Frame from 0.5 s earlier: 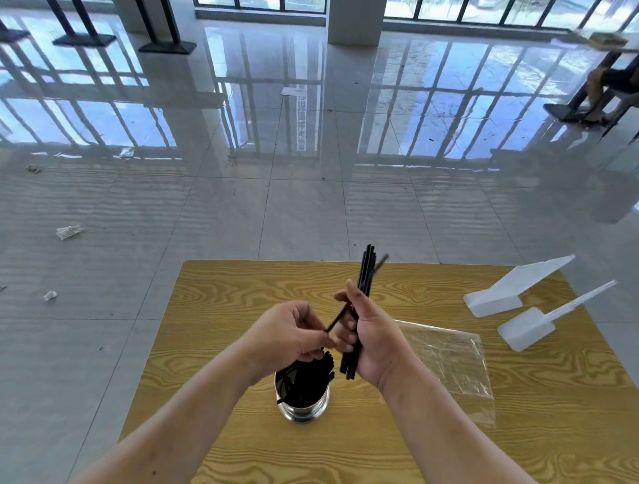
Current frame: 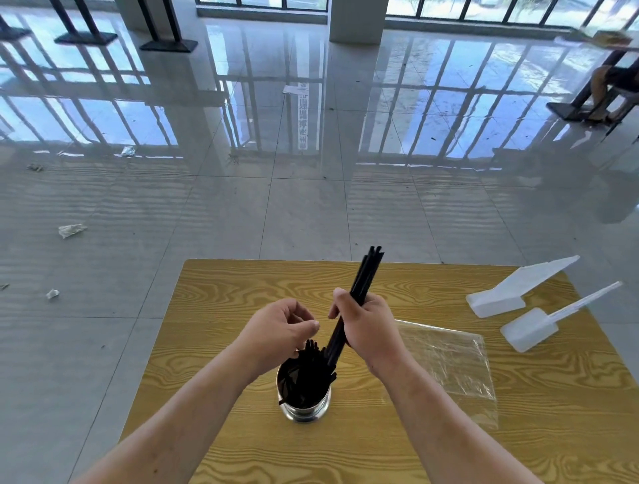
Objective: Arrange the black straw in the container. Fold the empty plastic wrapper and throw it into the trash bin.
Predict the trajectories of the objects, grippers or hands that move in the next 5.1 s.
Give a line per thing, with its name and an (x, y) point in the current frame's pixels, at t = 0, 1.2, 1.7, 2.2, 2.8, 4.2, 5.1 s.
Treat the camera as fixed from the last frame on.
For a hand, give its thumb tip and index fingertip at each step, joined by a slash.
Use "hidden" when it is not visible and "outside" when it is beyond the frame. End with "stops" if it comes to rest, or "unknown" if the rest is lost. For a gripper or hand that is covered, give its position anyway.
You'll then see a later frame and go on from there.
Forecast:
clear plastic wrapper: (451, 370) (451, 370) (451, 370) (444, 361) (455, 383) outside outside
left hand: (317, 325)/(310, 326) (430, 371)/(423, 315) (431, 391)/(423, 331) (425, 409)/(418, 348) (447, 421)/(433, 368) outside (570, 451)/(548, 451)
right hand: (336, 288)/(333, 319) (441, 370)/(463, 333) (449, 389)/(472, 343) (438, 405)/(451, 355) (462, 393)/(458, 393) outside outside

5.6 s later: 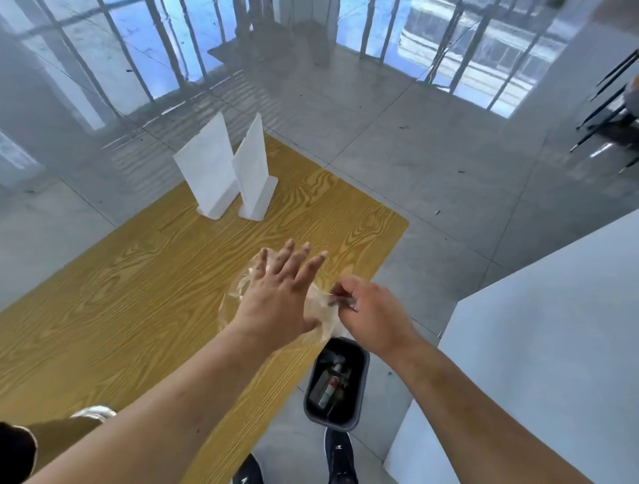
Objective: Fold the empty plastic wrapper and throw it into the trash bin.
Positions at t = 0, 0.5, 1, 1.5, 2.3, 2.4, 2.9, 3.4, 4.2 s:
clear plastic wrapper: (312, 307) (335, 301) (347, 300) (349, 335) (369, 343) (364, 348) (346, 361) (343, 367) hidden
left hand: (323, 317)/(320, 251) (335, 305)/(330, 320) (331, 319)/(336, 307) (328, 329)/(332, 317) (338, 309)/(313, 269) (337, 307)/(313, 269) (333, 307)/(313, 269) (332, 309)/(314, 271) (333, 318)/(325, 280)
right hand: (341, 303)/(332, 299) (356, 290)/(350, 297) (356, 311)/(344, 302) (373, 310)/(357, 314) (387, 348)/(382, 337) (383, 354)/(378, 344) (364, 364)/(355, 356) (354, 373)/(351, 362) (326, 375)/(338, 361)

